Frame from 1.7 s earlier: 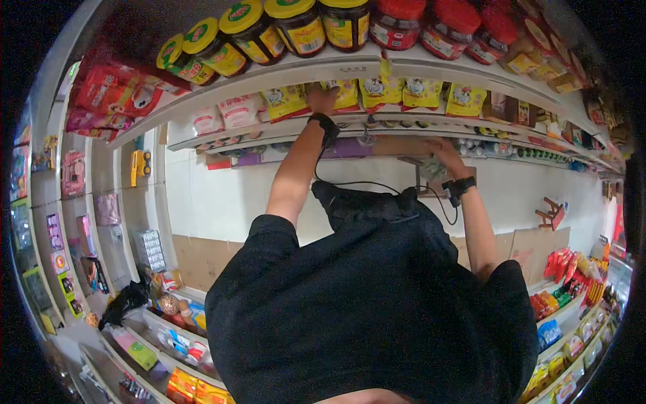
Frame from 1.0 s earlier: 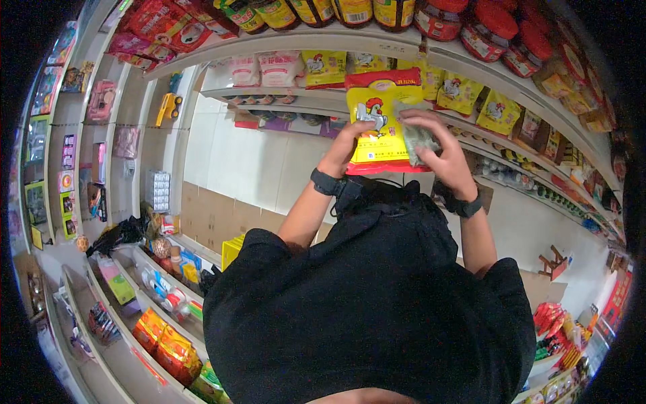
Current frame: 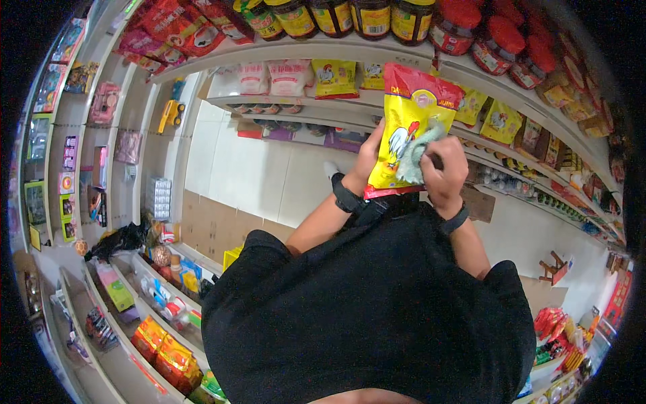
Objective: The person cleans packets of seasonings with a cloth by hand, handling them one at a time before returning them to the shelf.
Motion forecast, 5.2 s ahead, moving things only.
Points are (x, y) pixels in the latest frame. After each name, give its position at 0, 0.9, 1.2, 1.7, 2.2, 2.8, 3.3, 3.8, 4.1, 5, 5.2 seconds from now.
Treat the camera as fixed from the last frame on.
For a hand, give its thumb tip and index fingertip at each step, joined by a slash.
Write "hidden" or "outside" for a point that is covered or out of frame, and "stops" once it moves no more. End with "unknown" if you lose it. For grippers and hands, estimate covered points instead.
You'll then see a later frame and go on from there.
yellow seasoning packet with rooster: (412, 129) (393, 134) (400, 120) (377, 113) (382, 124) (380, 138) (387, 145) (425, 133) (411, 140) (407, 128) (403, 128)
pale green cloth: (419, 154) (416, 128) (409, 148) (414, 148) (412, 159) (404, 143) (413, 132) (466, 152) (455, 156) (423, 157) (415, 155)
left hand: (376, 124)/(404, 117) (372, 129)/(398, 122) (371, 129)/(399, 125) (358, 124)/(383, 115) (357, 126)/(385, 114) (368, 137)/(390, 127) (382, 142)/(396, 137) (386, 125)/(390, 110) (365, 128)/(409, 128) (370, 117)/(399, 113) (374, 123)/(398, 117)
right hand: (423, 155)/(427, 149) (409, 152)/(422, 113) (380, 185)/(380, 140) (393, 180)/(399, 137) (403, 184)/(416, 139) (393, 168)/(409, 125) (393, 157)/(411, 118) (446, 144)/(438, 136) (435, 145)/(433, 142) (406, 180)/(400, 154) (425, 175)/(417, 148)

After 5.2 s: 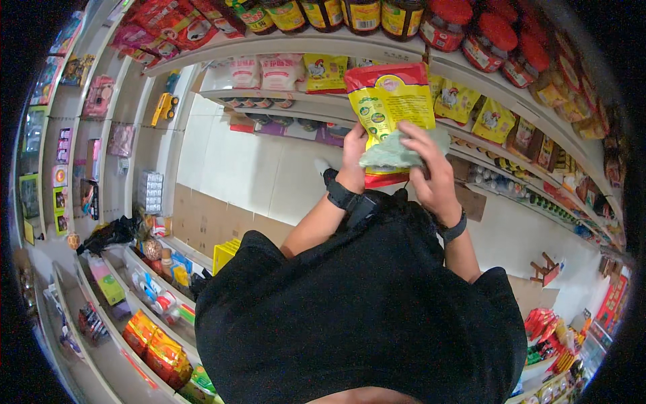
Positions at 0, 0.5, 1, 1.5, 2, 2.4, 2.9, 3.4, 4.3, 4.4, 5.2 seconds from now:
yellow seasoning packet with rooster: (394, 123) (392, 124) (403, 129) (389, 118) (382, 115) (379, 105) (373, 116) (379, 131) (373, 77) stops
pale green cloth: (404, 149) (394, 143) (415, 112) (396, 132) (414, 95) (399, 129) (393, 141) hidden hidden hidden hidden
left hand: (365, 117)/(389, 113) (360, 116)/(388, 114) (374, 118)/(400, 116) (358, 113)/(388, 108) (357, 105)/(386, 98) (346, 108)/(379, 101) (342, 113)/(374, 109) (369, 126)/(375, 113) (341, 140)/(351, 133) (338, 139)/(349, 132) (369, 143)/(382, 143)
right hand: (413, 171)/(405, 143) (397, 179)/(392, 152) (379, 160)/(393, 110) (382, 191)/(385, 137) (394, 148)/(416, 103) (378, 206)/(373, 159) (395, 163)/(382, 154) (370, 142)/(375, 136) (385, 85)/(396, 75) (386, 84)/(396, 76) (459, 116)/(470, 116)

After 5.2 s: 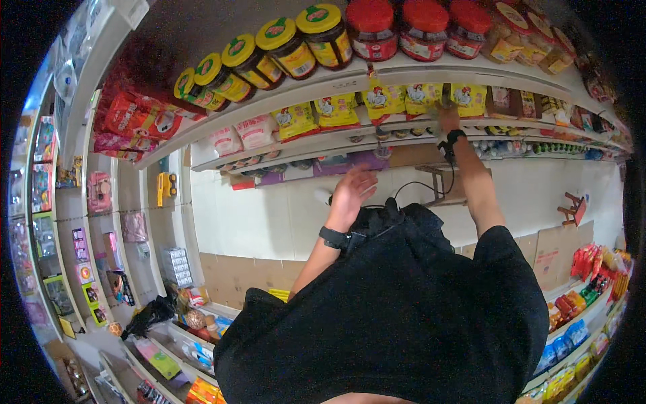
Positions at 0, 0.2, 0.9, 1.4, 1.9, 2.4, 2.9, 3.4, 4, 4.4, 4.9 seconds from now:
yellow seasoning packet with rooster: (424, 99) (425, 98) (431, 102) (432, 137) (377, 164) (357, 166) (359, 188) (358, 190) (360, 192) (358, 191) (370, 201)
pale green cloth: hidden hidden hidden (468, 167) (433, 168) (402, 142) (407, 174) (435, 195) (369, 179) (371, 176) (388, 186)
left hand: (351, 172)/(364, 167) (358, 170)/(371, 165) (361, 150)/(374, 144) (379, 147)/(389, 142) (340, 156)/(367, 142) (328, 167)/(352, 153) (333, 168)/(360, 151) (331, 167)/(364, 154) (340, 165)/(367, 153) (341, 164)/(369, 153) (355, 177)/(376, 169)
right hand: (431, 103)/(441, 98) (429, 100)/(438, 95) (449, 101)/(447, 97) (452, 128)/(442, 121) (421, 140)/(418, 142) (423, 150)/(411, 122) (418, 164)/(418, 159) (442, 185)/(438, 172) (372, 143)/(366, 114) (385, 135)/(384, 116) (403, 115)/(410, 109)

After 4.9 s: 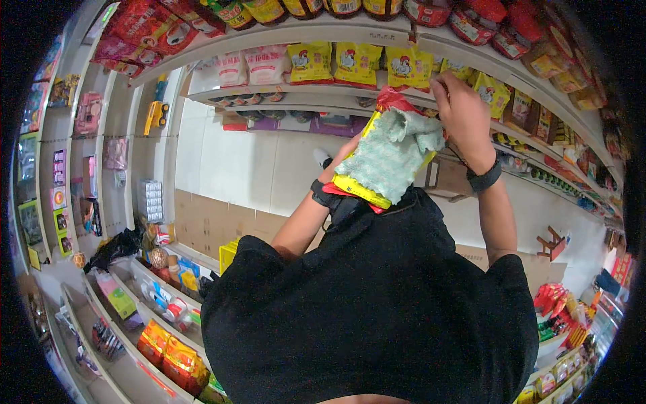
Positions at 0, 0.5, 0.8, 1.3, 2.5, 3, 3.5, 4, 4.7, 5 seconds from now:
yellow seasoning packet with rooster: (385, 151) (375, 147) (374, 134) (383, 136) (384, 132) (382, 125) (375, 114) (356, 109) (370, 107) (378, 113)
pale green cloth: (394, 151) (375, 136) (377, 124) (382, 143) (385, 136) (390, 130) (370, 128) (369, 117) (375, 114) (400, 121)
left hand: (362, 133)/(386, 132) (350, 127)/(376, 125) (349, 128)/(369, 121) (352, 119)/(375, 118) (359, 121)/(386, 118) (372, 112)/(392, 109) (354, 109)/(374, 101) (337, 102)/(359, 89) (348, 107)/(378, 96) (360, 103)/(384, 97)
right hand: (432, 85)/(439, 82) (387, 155)/(382, 133) (368, 187)/(362, 144) (386, 151)/(385, 131) (385, 120)/(396, 83) (379, 118)/(398, 78) (359, 140)/(368, 96) (361, 151)/(371, 109) (360, 150)/(372, 119) (385, 113)/(397, 82)

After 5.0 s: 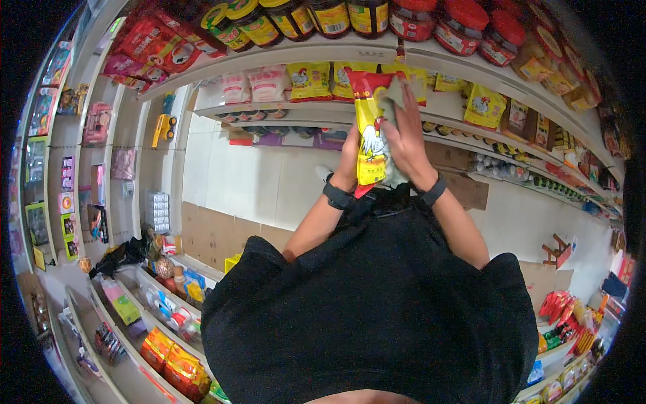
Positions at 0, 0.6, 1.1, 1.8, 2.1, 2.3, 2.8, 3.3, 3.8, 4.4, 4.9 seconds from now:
yellow seasoning packet with rooster: (372, 129) (364, 129) (365, 134) (363, 129) (358, 121) (357, 135) (351, 128) (361, 125) (374, 113) (374, 121) (371, 124)
pale green cloth: (393, 136) (393, 129) (379, 118) (391, 104) (360, 133) (370, 103) (347, 122) (399, 127) (403, 120) (398, 105) (372, 115)
left hand: (354, 121)/(378, 114) (335, 124)/(365, 116) (343, 127)/(372, 122) (339, 124)/(364, 115) (337, 121)/(356, 111) (338, 129)/(363, 123) (320, 126)/(342, 113) (338, 123)/(360, 115) (365, 112)/(365, 103) (351, 114)/(377, 108) (344, 121)/(367, 112)
right hand: (378, 129)/(389, 99) (378, 126)/(383, 107) (369, 126)/(378, 91) (371, 123)/(381, 87) (341, 165)/(343, 126) (352, 127)/(359, 88) (334, 157)/(336, 119) (405, 121)/(384, 120) (399, 140)/(391, 131) (386, 129)/(388, 111) (358, 149)/(354, 113)

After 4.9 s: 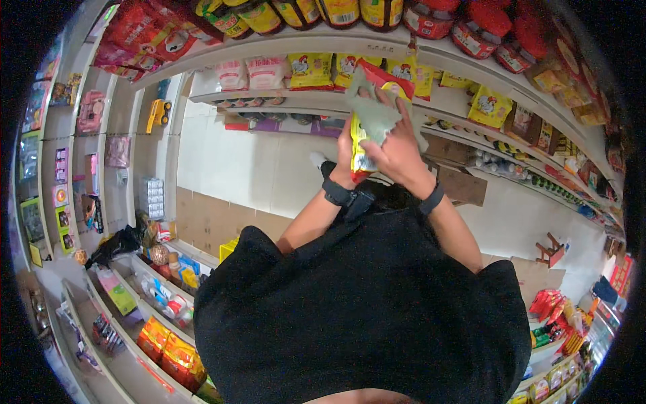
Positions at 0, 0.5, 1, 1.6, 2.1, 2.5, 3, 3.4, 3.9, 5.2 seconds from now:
yellow seasoning packet with rooster: (374, 119) (356, 123) (348, 124) (359, 131) (349, 124) (353, 122) (360, 123) (368, 120) (383, 118) (363, 113)
pale green cloth: (378, 111) (361, 151) (378, 145) (383, 112) (363, 145) (373, 153) (395, 123) (412, 104) (400, 96) (376, 129)
left hand: (347, 115)/(371, 106) (323, 138)/(354, 129) (318, 134)/(348, 119) (325, 123)/(356, 115) (328, 140)/(347, 123) (338, 138)/(352, 121) (334, 130)/(359, 120) (337, 119)/(365, 109) (352, 110)/(380, 103) (350, 129)/(365, 114)
right hand: (361, 146)/(359, 108) (344, 188)/(345, 143) (360, 182)/(367, 138) (376, 142)/(372, 102) (358, 182)/(349, 137) (370, 197)/(361, 145) (391, 162)/(390, 109) (409, 133)/(414, 87) (377, 147)/(382, 96) (376, 184)/(383, 134)

